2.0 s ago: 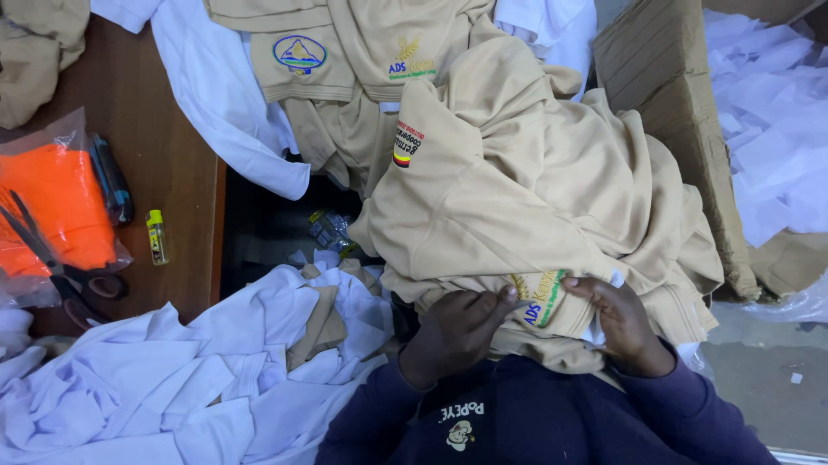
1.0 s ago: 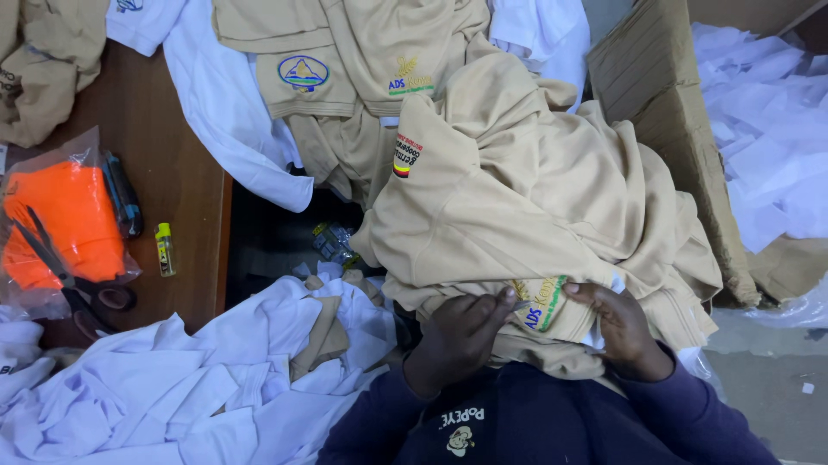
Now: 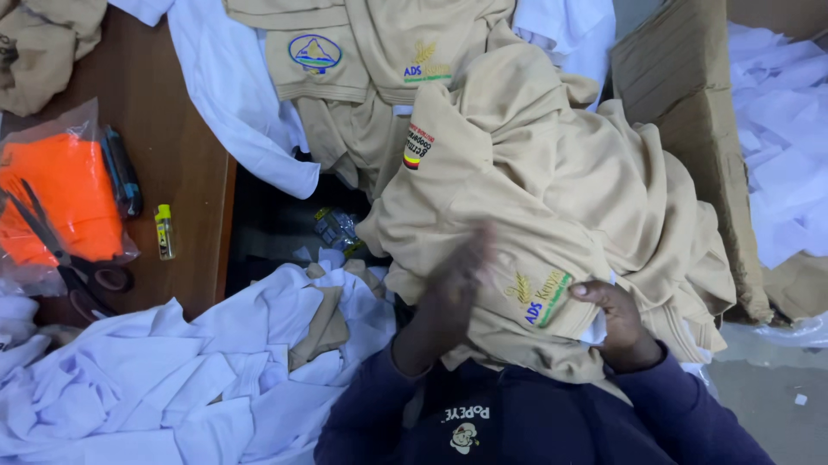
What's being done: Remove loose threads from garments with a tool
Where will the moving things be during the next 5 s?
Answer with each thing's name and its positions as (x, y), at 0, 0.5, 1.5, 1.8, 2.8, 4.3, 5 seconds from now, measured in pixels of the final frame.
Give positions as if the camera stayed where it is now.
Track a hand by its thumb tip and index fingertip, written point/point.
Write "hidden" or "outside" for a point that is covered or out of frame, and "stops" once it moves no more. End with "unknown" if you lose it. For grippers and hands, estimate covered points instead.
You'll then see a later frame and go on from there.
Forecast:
small metal thread snips: (430, 300) (379, 293) (523, 314) (527, 315) (534, 318) stops
left hand: (477, 277)/(494, 238) (396, 273)/(386, 241) (522, 327)/(528, 307) (526, 329)/(531, 315) (526, 329)/(541, 313) (530, 319)/(545, 313) (530, 320)/(549, 309)
right hand: (587, 295)/(560, 278) (576, 293)/(542, 286) (551, 290)/(549, 258) (549, 286)/(546, 253) (553, 291)/(548, 260) (563, 281)/(553, 269) (566, 285)/(558, 276)

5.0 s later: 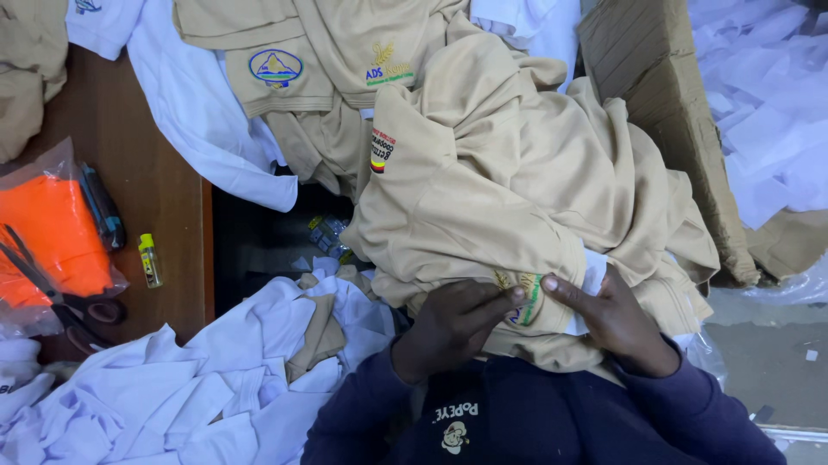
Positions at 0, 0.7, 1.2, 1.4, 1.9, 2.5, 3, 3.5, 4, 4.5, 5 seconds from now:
beige polo shirt with German Cooperation logo: (475, 218) (477, 218) (475, 217) (476, 217) (475, 216) (475, 218) (474, 218) (475, 216) (476, 218) (494, 234) (497, 245)
small metal thread snips: (512, 304) (513, 287) (516, 288) (514, 289) (512, 288) (509, 287) (508, 286) (508, 283) (522, 310) (535, 333) (546, 352)
left hand: (505, 311)/(522, 298) (514, 300)/(520, 280) (517, 298)/(525, 285) (515, 301)/(519, 284) (502, 294)/(517, 281) (506, 301)/(514, 283) (508, 300)/(514, 282) (507, 292)/(517, 286) (505, 294)/(516, 284) (480, 323)/(500, 293) (531, 350)/(572, 332)
right hand: (535, 273)/(529, 264) (539, 265)/(536, 260) (539, 267)/(536, 263) (540, 269)/(537, 262) (542, 272)/(537, 265) (540, 270)/(537, 261) (543, 272)/(536, 260) (544, 271)/(541, 261) (546, 283)/(539, 269) (641, 363)/(640, 335) (506, 236)/(541, 207)

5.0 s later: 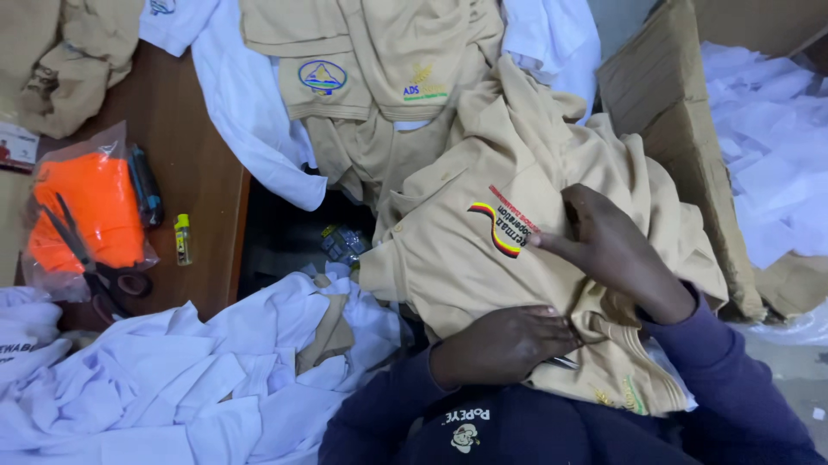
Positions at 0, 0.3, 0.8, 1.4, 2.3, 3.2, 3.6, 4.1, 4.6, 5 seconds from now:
small metal thread snips: (556, 360) (508, 354) (522, 290) (509, 276) (526, 298) stops
left hand: (542, 357)/(583, 342) (511, 355)/(542, 348) (522, 288)/(538, 268) (523, 287)/(511, 237) (512, 310)/(522, 284) (524, 308)/(526, 282) (522, 308)/(526, 282) (518, 316)/(521, 286) (515, 310)/(520, 282) (511, 307)/(522, 281)
right hand: (528, 241)/(562, 218) (635, 286)/(612, 272) (543, 298)/(534, 262) (549, 281)/(545, 265) (552, 296)/(557, 273) (549, 299)/(553, 275) (550, 302)/(555, 277) (553, 297)/(561, 265) stops

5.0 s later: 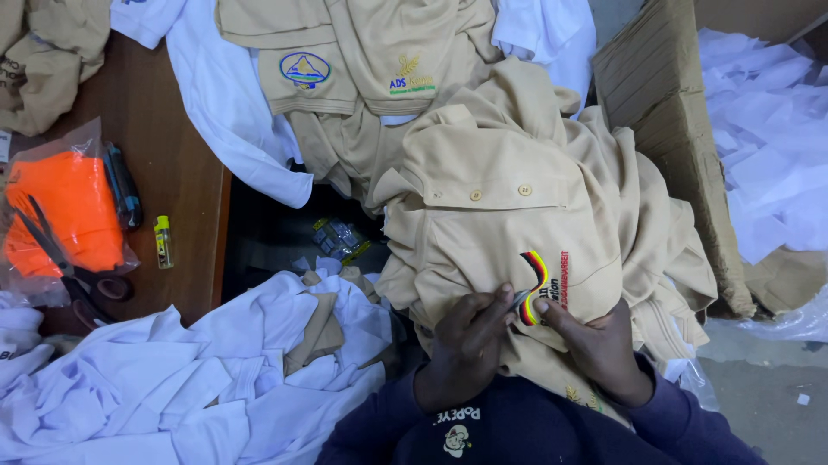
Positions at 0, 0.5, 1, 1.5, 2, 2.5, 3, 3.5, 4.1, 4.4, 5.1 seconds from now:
small metal thread snips: (512, 305) (517, 298) (517, 292) (511, 280) (511, 275) (514, 278) (511, 277) (516, 276) (516, 276) (514, 279) (482, 264)
left hand: (498, 313)/(508, 288) (504, 307)/(513, 279) (493, 300)/(520, 284) (502, 291)/(509, 263) (504, 292)/(509, 263) (511, 290)/(512, 261) (506, 290)/(515, 267) (515, 288)/(520, 263) (518, 289)/(521, 264) (511, 290)/(514, 265) (485, 275)/(475, 243)
right hand: (538, 303)/(546, 271) (537, 305)/(541, 276) (535, 306)/(538, 277) (538, 304)/(549, 264) (540, 304)/(545, 254) (537, 306)/(537, 262) (538, 306)/(543, 260) (535, 310)/(541, 271) stops

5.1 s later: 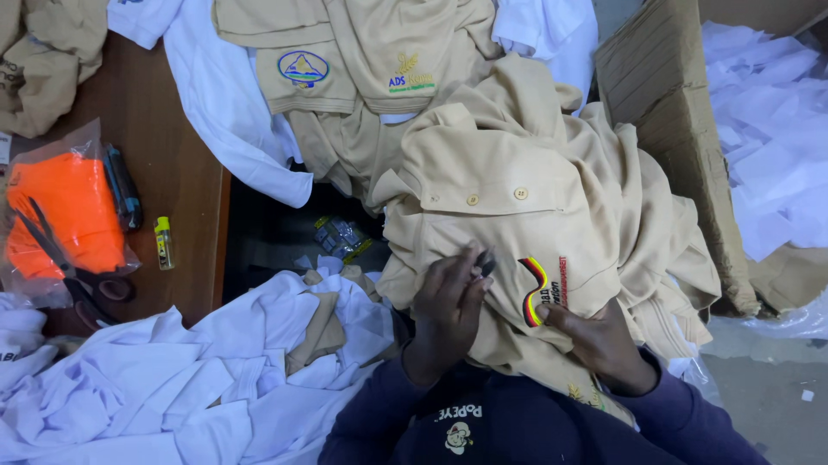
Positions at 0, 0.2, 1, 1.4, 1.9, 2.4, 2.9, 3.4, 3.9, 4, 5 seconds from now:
small metal thread snips: (483, 266) (517, 290) (510, 284) (515, 286) (517, 281) (514, 284) (510, 283) (504, 269) (501, 265) (500, 264) (527, 293)
left hand: (485, 277)/(475, 245) (507, 302)/(513, 283) (513, 296)/(506, 268) (518, 299)/(509, 272) (519, 294)/(514, 270) (518, 295)/(511, 273) (512, 294)/(503, 269) (501, 275)/(512, 261) (502, 270)/(513, 261) (501, 269)/(514, 263) (534, 309)/(519, 282)
right hand: (539, 309)/(540, 268) (538, 306)/(530, 273) (537, 309)/(540, 260) (539, 310)/(542, 263) (540, 308)/(543, 264) (536, 308)/(541, 262) (536, 310)/(540, 262) (541, 314)/(538, 280) (540, 313)/(538, 272) (543, 312)/(541, 272) (576, 283)/(557, 263)

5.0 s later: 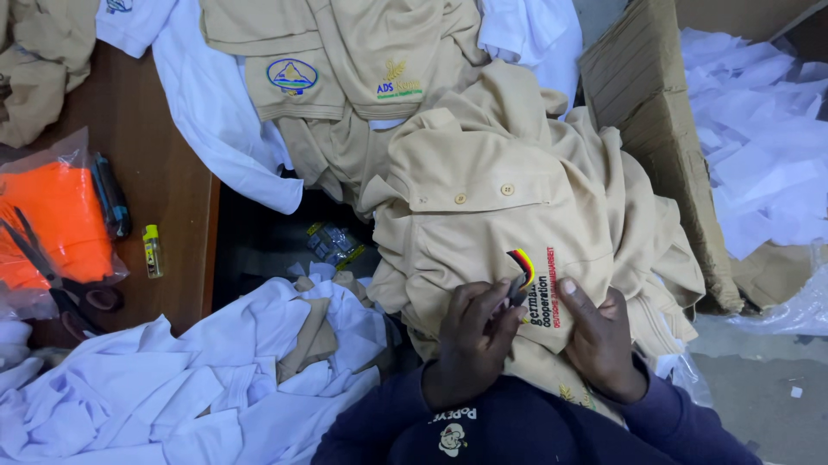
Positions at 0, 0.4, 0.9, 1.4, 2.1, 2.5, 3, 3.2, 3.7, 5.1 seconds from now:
small metal thread snips: (514, 293) (511, 300) (507, 286) (507, 286) (506, 285) (507, 276) (513, 279) (514, 280) (508, 282) (513, 275)
left hand: (521, 308)/(506, 282) (512, 312)/(506, 286) (500, 301)/(510, 278) (497, 296)/(507, 282) (501, 295)/(508, 272) (501, 288)/(508, 264) (505, 291)/(511, 267) (505, 291)/(512, 269) (498, 294)/(505, 271) (521, 291)/(530, 281)
right hand: (561, 282)/(543, 263) (570, 278)/(544, 256) (568, 267)/(543, 263) (564, 270)/(543, 270) (588, 260)/(623, 232) (562, 276)/(556, 268) (622, 297)/(594, 308) (601, 322)/(578, 327) (649, 248)/(654, 242) (564, 271)/(557, 266)

